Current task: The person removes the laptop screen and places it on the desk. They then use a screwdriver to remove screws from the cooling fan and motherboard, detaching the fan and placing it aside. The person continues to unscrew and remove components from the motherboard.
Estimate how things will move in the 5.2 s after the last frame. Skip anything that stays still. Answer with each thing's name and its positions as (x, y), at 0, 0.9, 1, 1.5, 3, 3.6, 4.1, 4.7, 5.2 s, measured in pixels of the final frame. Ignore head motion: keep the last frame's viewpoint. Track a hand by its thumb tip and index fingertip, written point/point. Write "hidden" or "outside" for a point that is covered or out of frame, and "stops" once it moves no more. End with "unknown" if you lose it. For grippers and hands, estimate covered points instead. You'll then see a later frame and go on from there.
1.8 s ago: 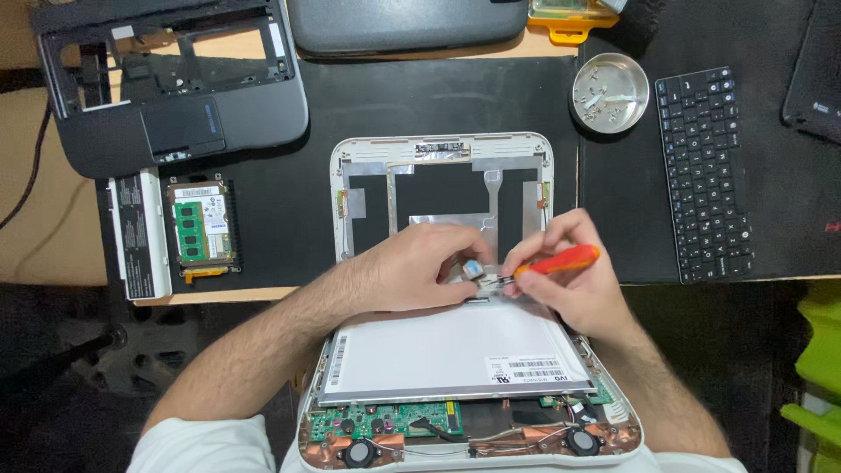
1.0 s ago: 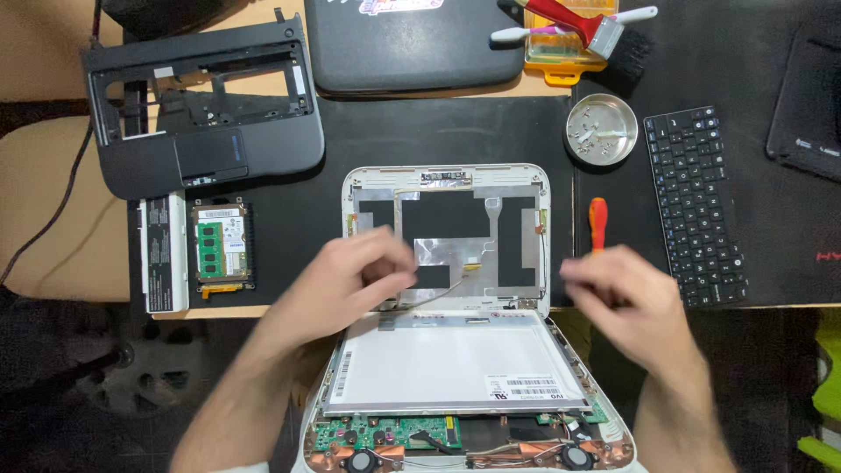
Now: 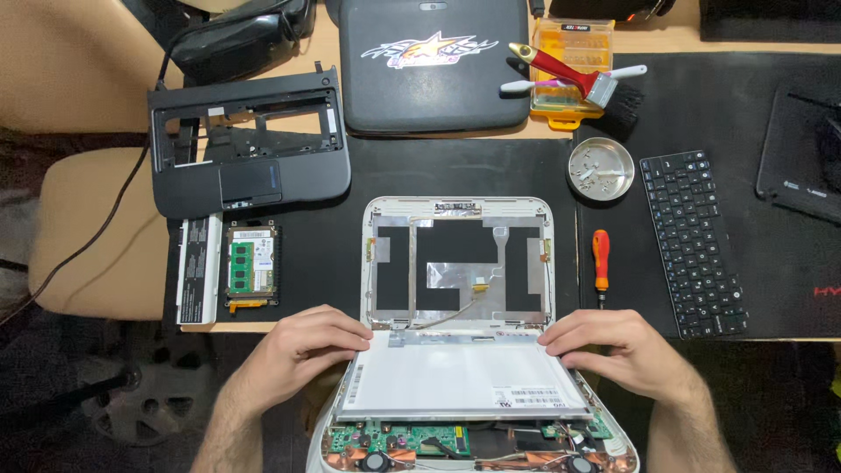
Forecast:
laptop LCD screen panel: (460, 376) (466, 261) (466, 261) (480, 272) (484, 265) (434, 223) (354, 194) (234, 139) (241, 142)
left hand: (357, 351)/(369, 348) (362, 286)/(374, 274) (370, 294)/(375, 275) (367, 296)/(377, 281) (370, 271)/(380, 289) (392, 284)/(406, 286) (344, 235)/(373, 250) (245, 175)/(270, 185) (251, 178)/(277, 189)
right hand: (560, 363)/(546, 356) (553, 295)/(561, 259) (552, 296)/(560, 262) (567, 293)/(576, 278) (594, 278)/(576, 284) (534, 273)/(530, 249) (482, 273)/(469, 217) (504, 310)/(489, 282) (557, 279)/(563, 276)

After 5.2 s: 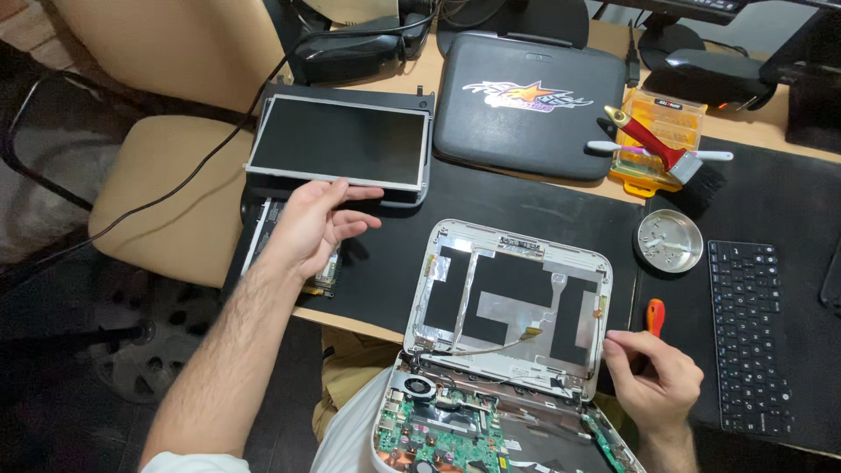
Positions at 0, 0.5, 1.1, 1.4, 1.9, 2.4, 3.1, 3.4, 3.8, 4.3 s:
orange-handled screwdriver: (654, 319) (654, 319) (664, 313) (685, 320) stops
open white laptop chassis: (497, 378) (497, 378) (492, 382) (495, 381) (496, 391) (512, 342) (514, 304) (511, 306) (514, 291) (522, 287)
left hand: (345, 177)/(363, 191) (349, 215)/(366, 200) (431, 294)/(420, 249) (436, 306)/(412, 252) (422, 314)/(421, 272) (432, 271)/(431, 227) (421, 284)/(419, 239) (408, 314)/(415, 282) (410, 299)/(424, 251) (419, 288)/(437, 240)
right hand: (609, 338)/(615, 337) (642, 323)/(646, 324) (652, 330)/(661, 319) (598, 358)/(615, 323) (602, 372)/(618, 327) (632, 332)/(648, 297) (623, 340)/(647, 310) (615, 383)/(619, 342) (615, 358)/(620, 321) (627, 340)/(625, 292)

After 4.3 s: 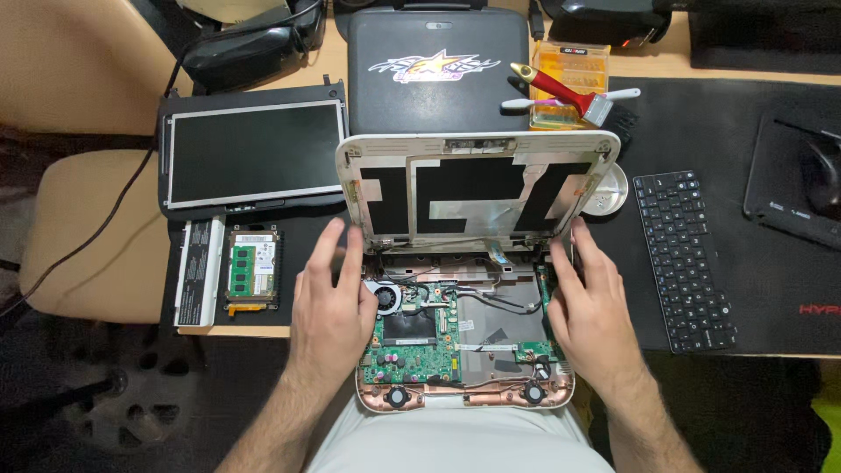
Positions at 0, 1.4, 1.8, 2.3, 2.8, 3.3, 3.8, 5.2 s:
orange-handled screwdriver: (587, 259) (587, 259) (587, 259) (587, 259) (587, 259) (571, 280) (557, 278) (429, 276)
open white laptop chassis: (463, 258) (462, 257) (462, 257) (453, 228) (460, 216) (454, 216) (464, 224) (464, 224)
left hand: (355, 280)/(359, 229) (356, 280)/(366, 210) (357, 305)/(356, 269) (350, 279)/(355, 261) (361, 271)/(362, 244) (375, 281)/(372, 255) (360, 283)/(380, 256) (403, 260)/(407, 256)
right hand: (566, 287)/(553, 242) (545, 290)/(540, 224) (565, 320)/(562, 299) (552, 291)/(548, 266) (575, 267)/(582, 236) (593, 266)/(588, 248) (589, 263)/(583, 249) (436, 283)/(440, 278)

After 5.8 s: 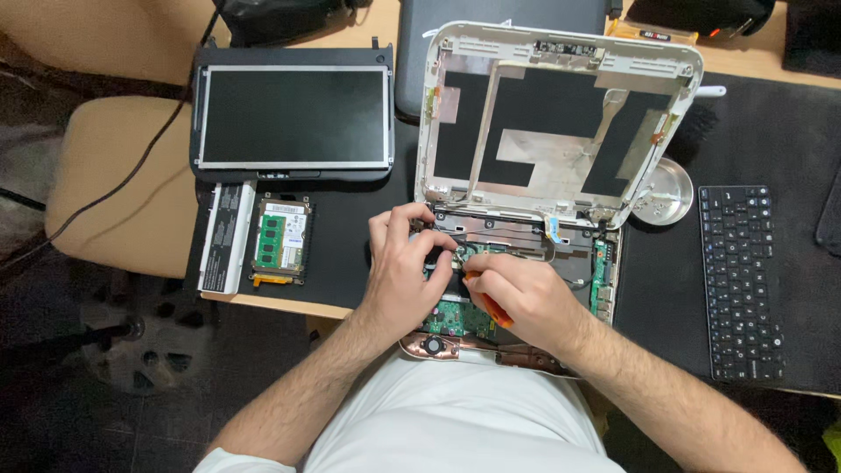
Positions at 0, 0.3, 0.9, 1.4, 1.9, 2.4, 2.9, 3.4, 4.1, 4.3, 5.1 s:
orange-handled screwdriver: (489, 301) (484, 302) (483, 302) (484, 312) (499, 294) (427, 209) (427, 210) (404, 219) (409, 226) (409, 220) (416, 220)
left hand: (446, 254)/(447, 251) (443, 252)/(448, 251) (448, 250)/(449, 251) (449, 245)/(448, 247) (404, 251)/(406, 228) (406, 264)/(407, 254) (405, 264)/(415, 261) (406, 265)/(417, 261) (412, 269)/(420, 262) (424, 270)/(420, 262) (426, 267)/(421, 262)
right hand: (473, 277)/(478, 287) (469, 276)/(479, 287) (466, 278)/(479, 285) (463, 284)/(475, 287) (475, 278)/(478, 279) (428, 224)/(428, 190) (429, 223)/(426, 195) (406, 228)/(393, 198) (409, 221)/(403, 216) (422, 206)/(406, 188) (417, 215)/(411, 202)

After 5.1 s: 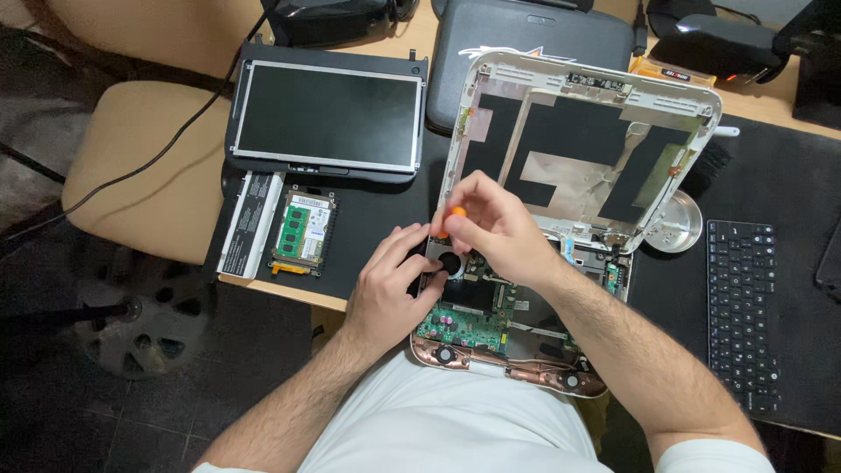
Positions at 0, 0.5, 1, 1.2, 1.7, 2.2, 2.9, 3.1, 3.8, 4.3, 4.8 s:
orange-handled screwdriver: (451, 222) (445, 218) (449, 218) (450, 211) (465, 208) (648, 240) (759, 241) (612, 256) (468, 263) (466, 267) (445, 271)
left hand: (446, 271)/(442, 265) (445, 271)/(441, 268) (445, 271)/(441, 266) (444, 271)/(440, 266) (443, 272)/(439, 266) (441, 268)/(445, 265) (435, 265)/(444, 261) (431, 269)/(435, 259) (434, 286)/(434, 259) (435, 287)/(434, 254) (438, 288)/(434, 236)
right hand: (446, 220)/(441, 207) (461, 197)/(428, 202) (449, 208)/(434, 204) (466, 195)/(433, 186) (491, 184)/(455, 183) (602, 251)/(611, 233) (729, 221)/(733, 227) (565, 259)/(589, 240) (458, 273)/(460, 250) (458, 275)/(461, 256) (446, 274)/(435, 252)

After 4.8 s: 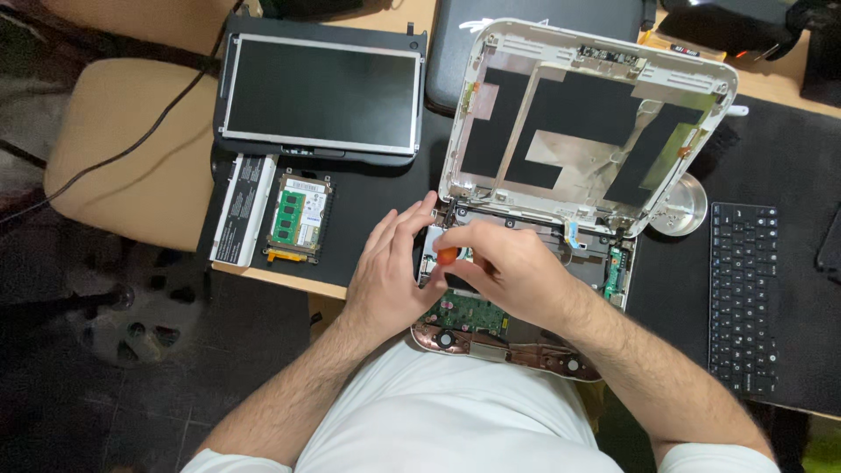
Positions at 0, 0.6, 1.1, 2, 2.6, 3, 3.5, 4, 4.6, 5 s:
orange-handled screwdriver: (447, 256) (451, 264) (448, 249) (458, 249) (449, 254) (454, 254) (448, 244) (452, 243) (527, 226) (479, 249)
right hand: (448, 259)/(436, 237) (438, 278)/(443, 258) (450, 244)/(430, 241) (445, 267)/(442, 243) (456, 251)/(441, 225) (446, 262)/(440, 238) (460, 231)/(438, 237) (462, 236)/(432, 232) (503, 232)/(521, 244) (492, 257)/(481, 238)

